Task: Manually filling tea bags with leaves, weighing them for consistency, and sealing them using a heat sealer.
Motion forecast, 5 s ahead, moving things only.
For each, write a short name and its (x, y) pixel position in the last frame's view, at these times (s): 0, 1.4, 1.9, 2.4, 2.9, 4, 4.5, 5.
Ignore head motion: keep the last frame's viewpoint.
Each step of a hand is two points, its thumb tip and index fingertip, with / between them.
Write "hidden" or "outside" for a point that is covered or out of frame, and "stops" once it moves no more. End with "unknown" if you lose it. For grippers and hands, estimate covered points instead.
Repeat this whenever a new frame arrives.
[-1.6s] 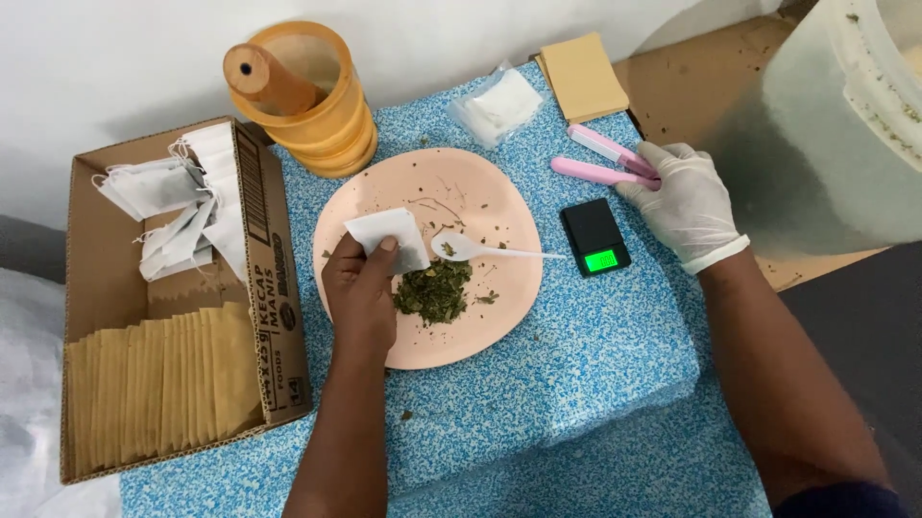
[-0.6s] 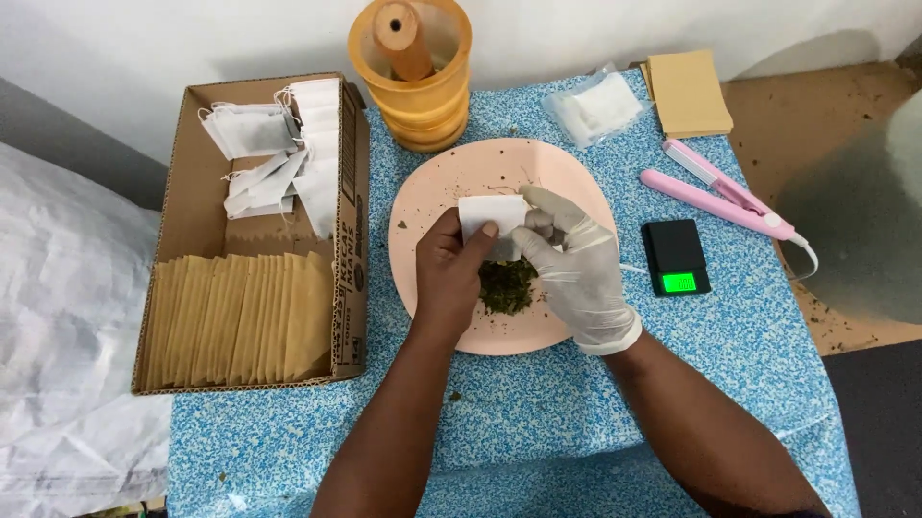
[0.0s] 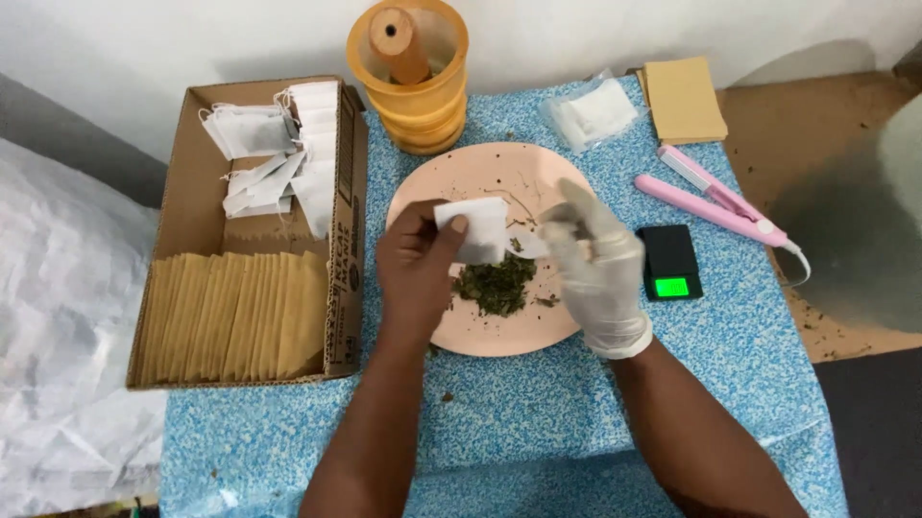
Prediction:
white filled tea bag: (474, 230) (470, 353) (469, 350) (470, 347) (468, 353) (444, 347) stops
brown paper envelope: (684, 99) (684, 99) (684, 99) (689, 98) (738, 54) (477, 222) (480, 227) (441, 230)
left hand: (459, 218)/(462, 215) (436, 344)/(418, 317) (427, 347)/(402, 319) (427, 347)/(407, 320) (431, 350)/(411, 322) (457, 215)/(460, 199) (478, 231)/(467, 212) (508, 251)/(472, 209)
right hand: (541, 224)/(554, 183) (667, 179)/(679, 143) (713, 116)/(737, 108) (709, 118)/(728, 123) (765, 81)/(777, 78) (491, 230)/(501, 199) (496, 224)/(515, 182) (511, 234)/(507, 194)

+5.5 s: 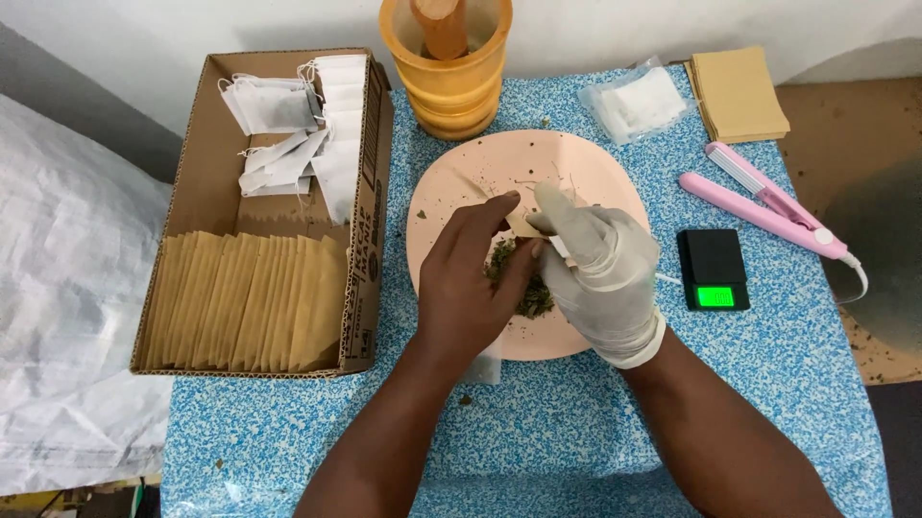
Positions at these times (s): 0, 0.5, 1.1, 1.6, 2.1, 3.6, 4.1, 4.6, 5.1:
brown paper envelope: (507, 214) (491, 186) (509, 219) (484, 204) (496, 215) (504, 221) (508, 225) (513, 223) (516, 225)
left hand: (533, 238)/(515, 196) (515, 230)/(509, 183) (505, 234)/(498, 200) (502, 228)/(500, 201) (492, 230)/(484, 209) (481, 224)/(488, 207) (466, 223)/(470, 192) (463, 226)/(466, 191) (457, 224)/(466, 196)
right hand: (544, 223)/(541, 190) (539, 226)/(547, 189) (528, 231)/(536, 202) (547, 237)/(524, 238) (528, 230)/(511, 223) (518, 234)/(531, 229) (514, 233)/(537, 177) (509, 230)/(533, 170) (511, 235)/(533, 167)

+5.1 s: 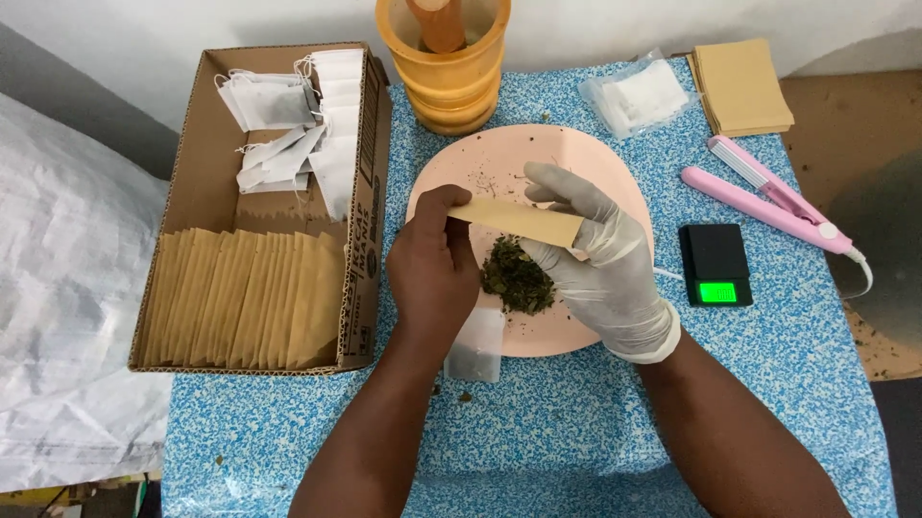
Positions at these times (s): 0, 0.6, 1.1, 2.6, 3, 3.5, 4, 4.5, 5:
brown paper envelope: (514, 222) (515, 224) (540, 201) (495, 243) (507, 254) (522, 261) (529, 264) (509, 255) (505, 255)
left hand: (454, 221)/(463, 193) (449, 221)/(460, 194) (460, 227)/(458, 144) (488, 286)/(518, 198) (487, 293)/(534, 215) (492, 295)/(561, 217) (498, 298)/(576, 212) (447, 272)/(513, 199) (427, 270)/(498, 196)
right hand: (509, 232)/(530, 162) (502, 226)/(534, 154) (542, 207)/(600, 129) (512, 274)/(516, 259) (519, 274)/(514, 266) (513, 279)/(514, 261) (514, 275)/(508, 260) (519, 272)/(506, 250) (521, 267)/(505, 238)

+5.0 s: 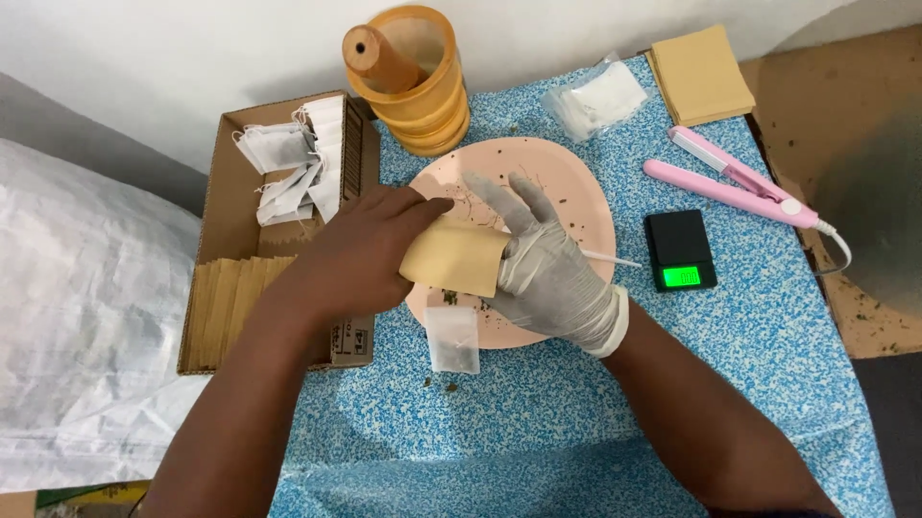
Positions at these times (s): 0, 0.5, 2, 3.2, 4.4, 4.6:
white filled tea bag: (452, 340) (452, 340) (452, 340) (452, 340) (445, 338) (468, 297)
brown paper envelope: (454, 258) (452, 224) (466, 253) (422, 238) (418, 227) (416, 224)
left hand: (389, 275)/(447, 208) (381, 214)/(395, 200) (455, 325)/(462, 195) (434, 270)/(422, 204) (438, 246)/(398, 185) (433, 243)/(391, 183)
right hand: (466, 266)/(451, 243) (471, 254)/(454, 229) (475, 278)/(476, 204) (500, 234)/(481, 216) (440, 331)/(433, 318) (483, 291)/(463, 260)

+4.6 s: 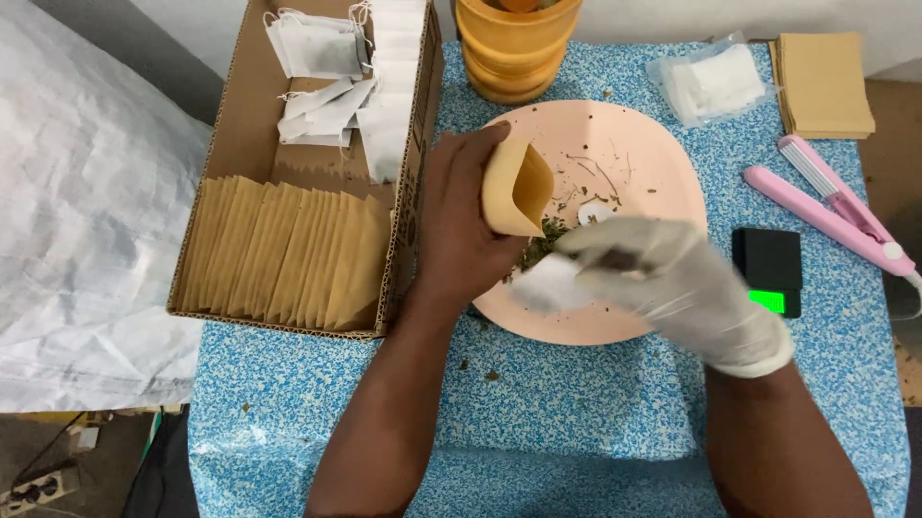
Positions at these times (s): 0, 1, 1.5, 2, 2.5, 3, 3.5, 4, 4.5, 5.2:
white filled tea bag: (550, 285) (663, 203) (660, 203) (654, 198) (644, 194) (631, 194) (635, 198) (634, 197) (628, 204) (622, 208)
brown paper envelope: (514, 187) (570, 217) (571, 216) (572, 217) (568, 214) (562, 208) (569, 210) (575, 216) stops
left hand: (524, 214)/(503, 130) (570, 254)/(561, 162) (571, 257)/(562, 160) (578, 261)/(564, 161) (571, 258)/(560, 158) (555, 256)/(548, 147) (551, 258)/(554, 155) (557, 256)/(563, 158) (547, 264)/(563, 161) (554, 265)/(567, 163)
right hand: (575, 283)/(556, 242) (724, 202)/(736, 133) (720, 202)/(727, 131) (713, 198)/(719, 131) (701, 196)/(708, 137) (672, 193)/(695, 145) (634, 216)/(676, 137) (620, 216)/(660, 139) (635, 209)/(661, 145) (616, 211)/(642, 156)

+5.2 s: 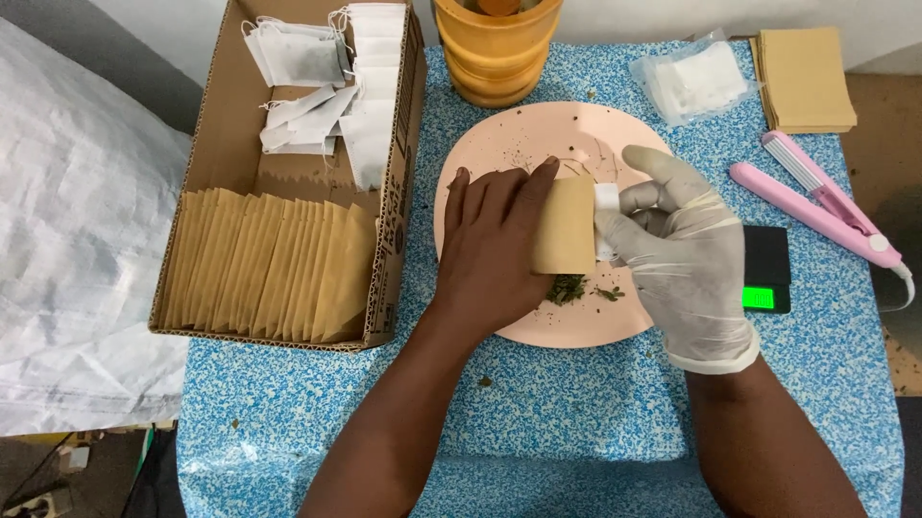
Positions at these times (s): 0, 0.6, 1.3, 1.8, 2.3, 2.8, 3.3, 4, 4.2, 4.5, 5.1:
brown paper envelope: (563, 226) (562, 227) (563, 232) (571, 242) (564, 240) (553, 249) (555, 264) (565, 257) (564, 228) stops
left hand: (542, 269)/(551, 167) (540, 270)/(550, 168) (543, 272)/(560, 172) (551, 278)/(574, 179) (552, 279)/(569, 180) (564, 280)/(577, 193) (560, 290)/(589, 209) (524, 285)/(570, 202) (489, 240)/(524, 188) (500, 215)/(528, 179) (499, 216)/(536, 190)
right hand: (602, 213)/(625, 158) (599, 214)/(619, 162) (596, 228)/(605, 165) (600, 246)/(594, 167) (593, 232)/(591, 159) (582, 252)/(581, 248) (570, 260)/(583, 261) (594, 243)/(610, 264) (601, 230)/(619, 256) (585, 238)/(604, 236) (574, 244)/(593, 168)

